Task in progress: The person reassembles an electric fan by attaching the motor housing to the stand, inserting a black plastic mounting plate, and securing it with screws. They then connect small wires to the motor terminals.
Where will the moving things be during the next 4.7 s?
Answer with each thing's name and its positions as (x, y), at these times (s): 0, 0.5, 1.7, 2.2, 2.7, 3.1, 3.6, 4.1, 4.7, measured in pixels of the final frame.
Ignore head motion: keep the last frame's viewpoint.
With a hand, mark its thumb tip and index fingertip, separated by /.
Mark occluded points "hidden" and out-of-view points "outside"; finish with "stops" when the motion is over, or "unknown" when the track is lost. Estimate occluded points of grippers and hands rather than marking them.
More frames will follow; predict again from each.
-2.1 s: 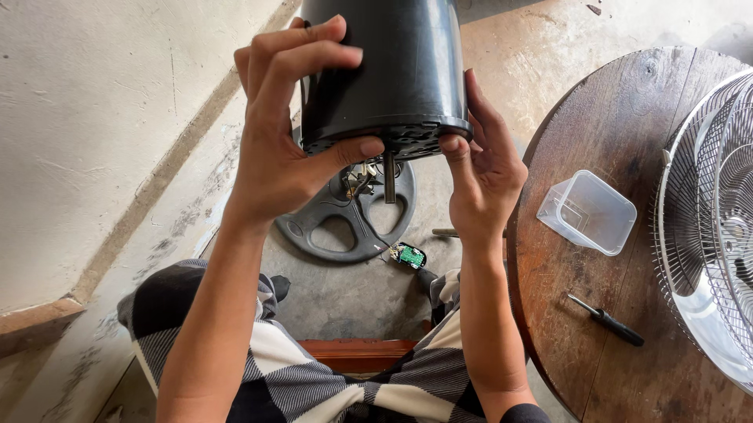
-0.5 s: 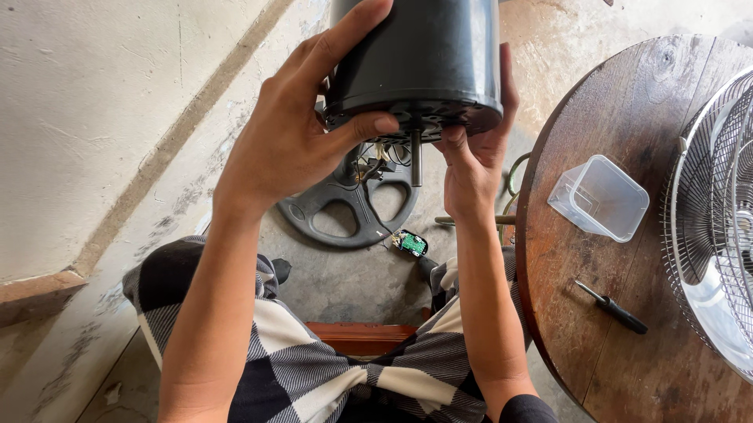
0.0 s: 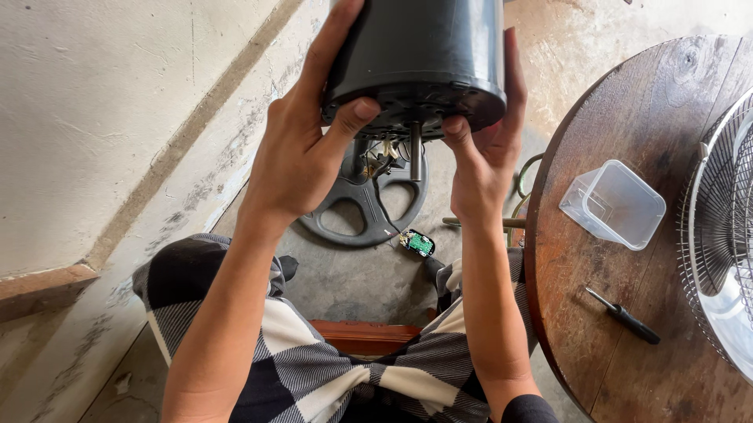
black fan motor housing: (416, 63) (407, 57) (432, 61) (430, 61) (422, 58) (418, 60) (387, 63) stops
left hand: (378, 113)/(342, 15) (348, 110)/(319, 9) (336, 111)/(356, 113) (335, 107)/(352, 111) (370, 138)/(337, 72) (377, 132)/(338, 66) (428, 179)/(406, 146) (549, 269)/(564, 252) (547, 236)/(587, 224)
right hand: (443, 125)/(515, 50) (438, 113)/(509, 52) (467, 114)/(491, 78) (461, 114)/(507, 71) (453, 122)/(518, 56) (445, 138)/(511, 67) (459, 166)/(512, 107) (571, 287)/(601, 254) (621, 274)/(631, 257)

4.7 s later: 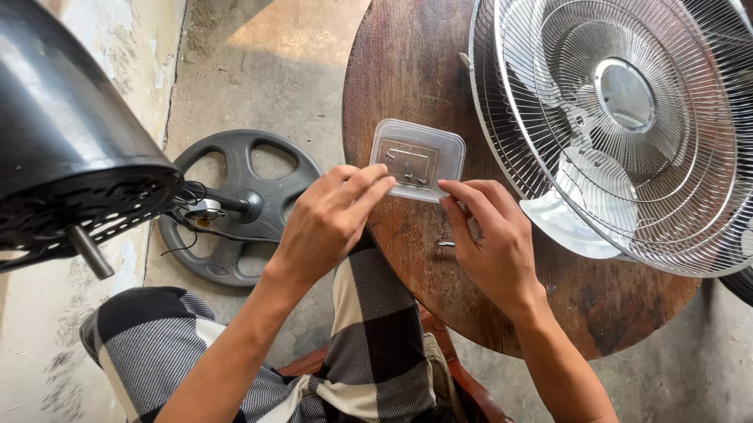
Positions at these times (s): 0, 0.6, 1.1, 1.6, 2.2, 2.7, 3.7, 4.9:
black fan motor housing: (65, 147) (65, 147) (65, 147) (65, 147) (65, 147) (65, 147) (65, 147) (99, 162)
clear plastic container: (418, 161) (412, 186) (408, 185) (405, 186) (383, 179) (392, 179) (372, 166) (372, 166)
left hand: (371, 201)/(390, 174) (364, 229)/(377, 203) (361, 225)/(370, 210) (350, 223)/(366, 210) (355, 217)/(358, 206) (351, 214)/(357, 195) (283, 289)/(269, 275) (107, 234)/(62, 222)
right hand: (446, 203)/(444, 183) (432, 206)/(428, 188) (424, 213)/(409, 177) (411, 215)/(387, 188) (380, 210)/(378, 195) (385, 198)/(385, 189) (308, 257)/(307, 257) (203, 185)/(196, 181)

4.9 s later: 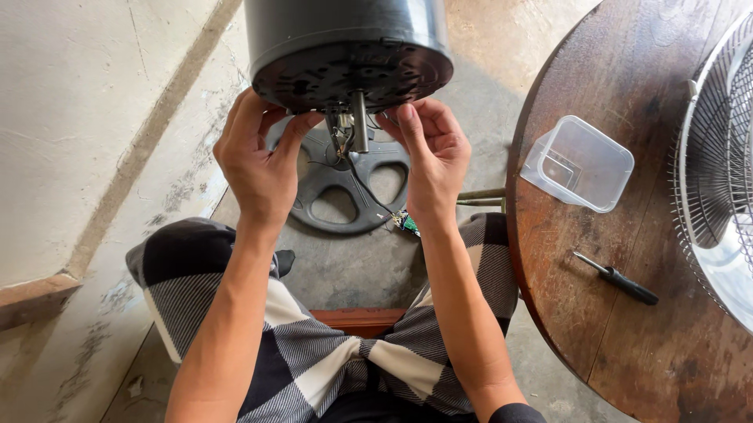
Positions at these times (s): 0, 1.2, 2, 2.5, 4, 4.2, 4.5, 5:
black fan motor housing: (348, 49) (392, 58) (413, 65) (429, 59) (440, 48) (440, 49) (441, 52) (439, 58)
small metal screw: hidden (334, 134) (315, 112) (319, 113) (388, 126) stops
left hand: (319, 114)/(297, 86) (310, 109)/(298, 73) (308, 112)/(295, 69) (309, 99)/(306, 66) (360, 120)/(357, 96) (363, 120)/(357, 95) (364, 123)/(357, 98) (363, 122)/(362, 102)
right hand: (408, 110)/(402, 104) (350, 143)/(351, 127) (321, 126)/(334, 118) (330, 119)/(352, 123) (394, 126)/(407, 125) (396, 124)/(409, 117) (397, 129)/(401, 123) (387, 134)/(400, 125)

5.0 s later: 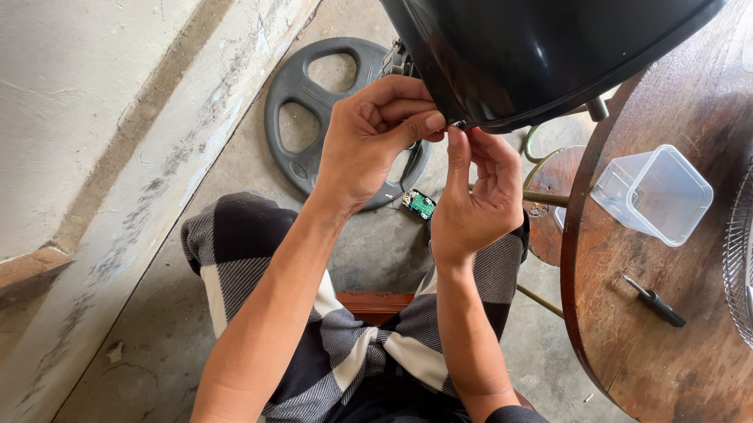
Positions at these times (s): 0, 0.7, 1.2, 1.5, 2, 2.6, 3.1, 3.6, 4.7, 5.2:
black fan motor housing: (541, 54) (531, 58) (527, 57) (532, 57) (525, 55) (533, 52) (534, 52) (528, 53) stops
left hand: (437, 119)/(438, 93) (440, 119)/(444, 96) (442, 118)/(445, 95) (448, 122)/(445, 97) (448, 116)/(443, 88) (454, 120)/(449, 79) (451, 123)/(450, 84) (451, 120)/(448, 82) (446, 123)/(448, 87) (441, 113)/(447, 91)
right hand: (457, 135)/(477, 127) (459, 137)/(478, 130) (459, 136)/(474, 132) (486, 139)/(475, 138) (481, 137)/(474, 135) (472, 140)/(463, 143) (467, 139)/(480, 130) (475, 130)/(480, 122) (453, 143)/(479, 126) (458, 133)/(472, 129)

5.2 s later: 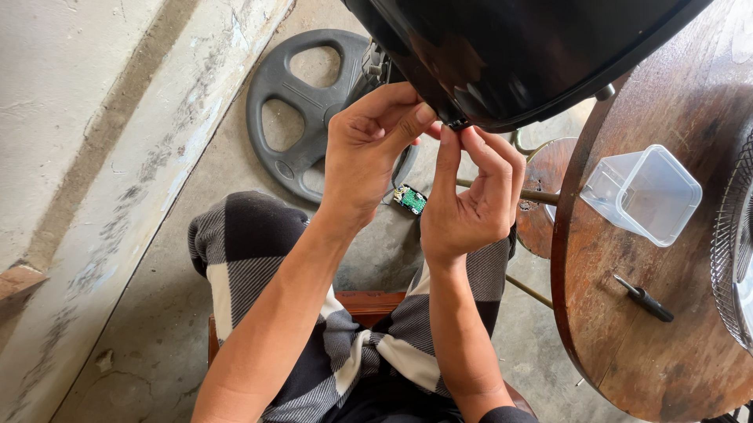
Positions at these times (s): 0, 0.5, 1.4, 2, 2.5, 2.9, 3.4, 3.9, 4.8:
right hand: (448, 134)/(462, 131) (447, 134)/(461, 133) (449, 144)/(460, 136) (465, 130)/(470, 125) (473, 131)/(465, 126) (473, 132)/(469, 121) (475, 129)/(462, 113) (475, 131)/(464, 120) (468, 131)/(471, 120)

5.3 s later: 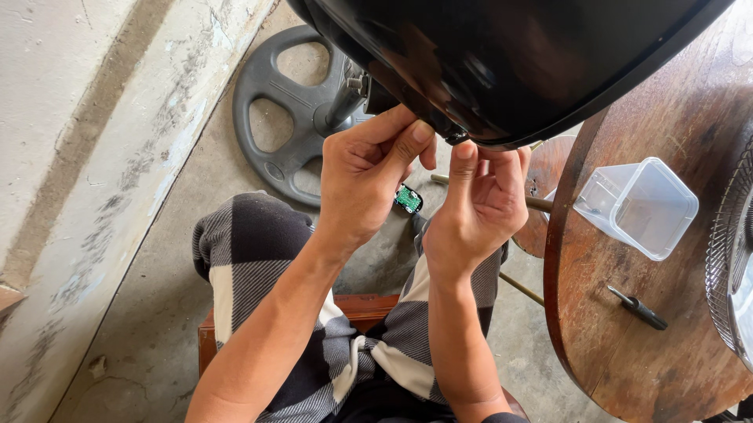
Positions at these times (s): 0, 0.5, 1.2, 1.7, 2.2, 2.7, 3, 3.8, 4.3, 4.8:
black fan motor housing: (508, 63) (506, 63) (506, 62) (493, 66) (486, 74) (475, 79) (477, 77) (545, 65) (535, 58) (532, 53)
small metal screw: (456, 139) (464, 132) (463, 131) (457, 132) (452, 134) (432, 137) (419, 136) (433, 149) (446, 152) (450, 152)
left hand: (426, 128)/(438, 98) (431, 123)/(440, 94) (428, 126)/(445, 103) (425, 126)/(442, 107) (417, 125)/(437, 113) (393, 122)/(419, 115) (380, 119)/(407, 123) (400, 135)/(412, 144) (407, 137)/(422, 146) (410, 133)/(424, 145)
right hand: (463, 142)/(460, 141) (477, 140)/(469, 150) (472, 141)/(467, 133) (459, 150)/(469, 138) (472, 134)/(454, 125) (447, 137)/(432, 127) (435, 140)/(421, 124) (440, 154)/(434, 149) (450, 152)/(447, 143) (455, 149)/(450, 139)

